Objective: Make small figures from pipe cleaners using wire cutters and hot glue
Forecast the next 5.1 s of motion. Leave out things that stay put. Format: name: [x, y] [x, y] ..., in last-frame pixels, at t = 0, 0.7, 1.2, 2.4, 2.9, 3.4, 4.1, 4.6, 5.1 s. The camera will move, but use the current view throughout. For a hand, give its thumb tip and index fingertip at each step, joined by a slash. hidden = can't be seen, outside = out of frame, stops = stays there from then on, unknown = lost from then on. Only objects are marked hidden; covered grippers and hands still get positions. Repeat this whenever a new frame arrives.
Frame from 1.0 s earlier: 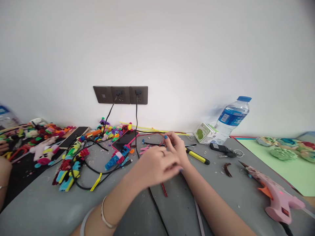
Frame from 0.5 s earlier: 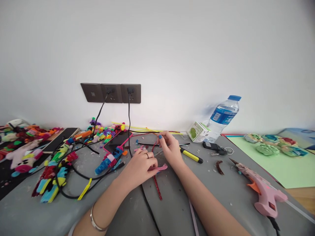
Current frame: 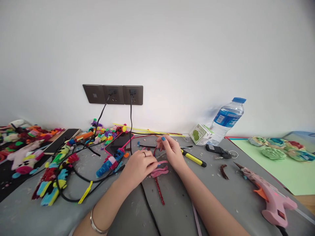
small pink pipe cleaner piece: [145, 154] [151, 151] [147, 148] [148, 148] [148, 149] stops
left hand: [157, 161]/[156, 167] [150, 153]/[153, 152] [147, 149]/[150, 148] [148, 146]/[152, 145] [153, 152]/[154, 147] [151, 151]/[154, 148] [147, 148]/[150, 145] [148, 148]/[150, 147] [148, 149]/[150, 148]
right hand: [162, 137]/[157, 143] [155, 143]/[156, 146] [156, 142]/[157, 144] [154, 149]/[153, 150] [155, 148]/[153, 149] [155, 149]/[153, 150] [156, 146]/[156, 143] [155, 147]/[156, 146] [155, 147]/[156, 147]

